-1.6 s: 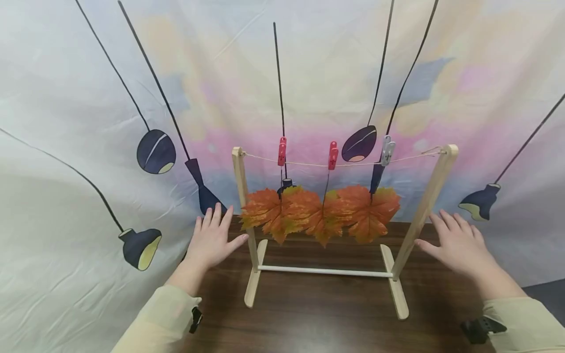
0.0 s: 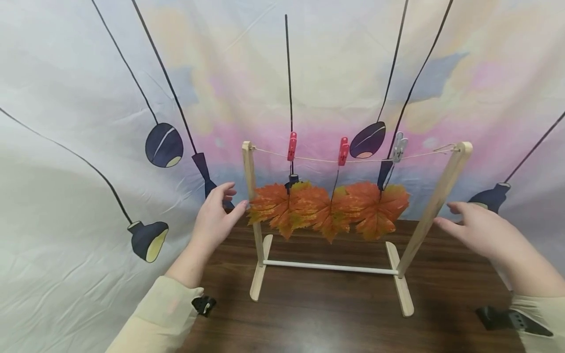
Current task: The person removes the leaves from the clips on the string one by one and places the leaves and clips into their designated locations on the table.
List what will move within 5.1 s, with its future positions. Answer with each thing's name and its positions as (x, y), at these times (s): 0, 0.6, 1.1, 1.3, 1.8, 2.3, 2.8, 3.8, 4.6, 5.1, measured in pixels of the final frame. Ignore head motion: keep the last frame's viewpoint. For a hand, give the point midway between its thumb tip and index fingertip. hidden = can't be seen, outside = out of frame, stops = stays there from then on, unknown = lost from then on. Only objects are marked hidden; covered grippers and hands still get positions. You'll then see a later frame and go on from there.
left hand: (232, 193) (247, 188) (255, 186) (259, 185) (277, 191) (288, 186) (303, 176) (325, 166) (336, 162) (351, 155)
right hand: (435, 211) (440, 207) (439, 205) (437, 204) (431, 198) (421, 194) (413, 192) (403, 191) (395, 188) (389, 186)

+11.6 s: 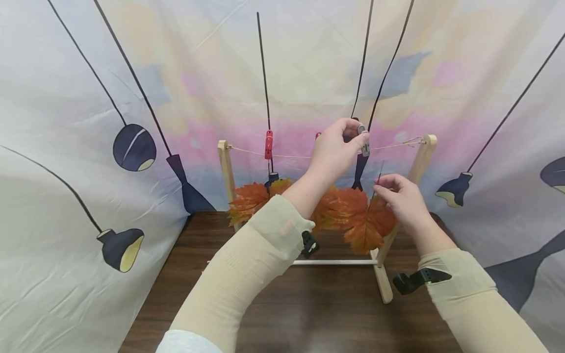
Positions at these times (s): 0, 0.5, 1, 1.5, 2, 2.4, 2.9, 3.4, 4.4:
gray clothespin: (364, 140) (364, 153) (359, 167) (356, 177) (353, 189) (349, 197) (343, 207) (332, 215) (315, 230)
orange maple leaf: (365, 219) (367, 219) (364, 227) (365, 233) (365, 236) (365, 240) (363, 247) (363, 252) (363, 259)
left hand: (360, 131) (359, 143) (355, 163) (350, 166) (348, 177) (347, 190) (339, 202) (328, 209) (309, 227)
right hand: (368, 184) (373, 188) (373, 195) (374, 201) (377, 205) (377, 209) (376, 215) (378, 221) (379, 230)

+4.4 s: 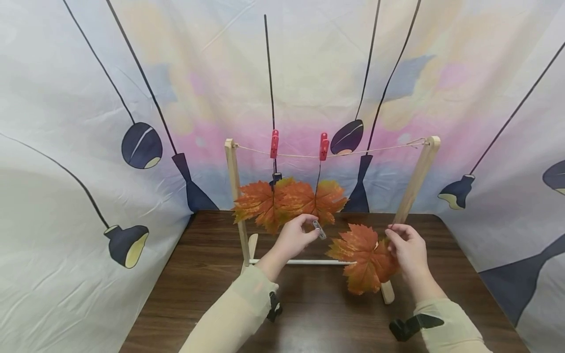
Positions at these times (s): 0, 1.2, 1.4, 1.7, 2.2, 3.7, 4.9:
gray clothespin: (319, 229) (299, 244) (296, 247) (289, 252) (281, 255) (268, 272) (266, 278)
orange maple leaf: (365, 259) (361, 267) (361, 270) (360, 273) (359, 274) (363, 283) (363, 295)
left hand: (313, 226) (291, 241) (287, 244) (281, 248) (274, 251) (259, 272) (256, 278)
right hand: (382, 230) (381, 242) (380, 245) (380, 248) (380, 250) (384, 258) (383, 270)

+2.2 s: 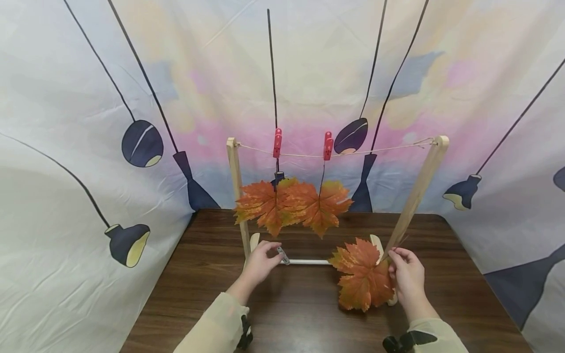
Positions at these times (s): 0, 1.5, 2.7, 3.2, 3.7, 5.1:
gray clothespin: (283, 256) (270, 272) (268, 278) stops
orange maple leaf: (363, 276) (366, 284) (367, 296) (365, 303) (364, 308) (364, 316)
left hand: (276, 251) (261, 272) (258, 278) (255, 278) (253, 279) (251, 285)
right hand: (384, 251) (388, 260) (387, 272) (389, 279) (390, 285) (391, 298)

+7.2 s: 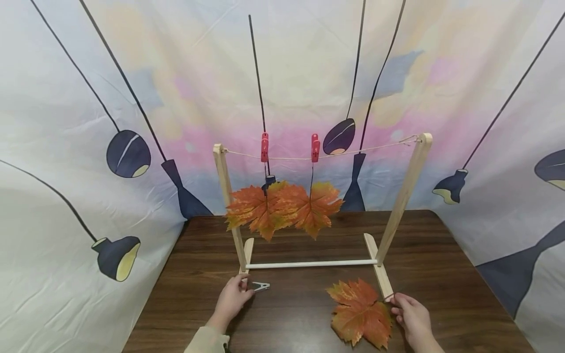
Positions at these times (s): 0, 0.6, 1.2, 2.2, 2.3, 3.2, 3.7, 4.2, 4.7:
left hand: (243, 285) (240, 280) (240, 272) (240, 264) (240, 263) (241, 257) (240, 257) (241, 257) (255, 251)
right hand: (392, 297) (394, 289) (391, 278) (390, 271) (390, 270) (384, 262) (380, 257) (379, 255) (374, 248)

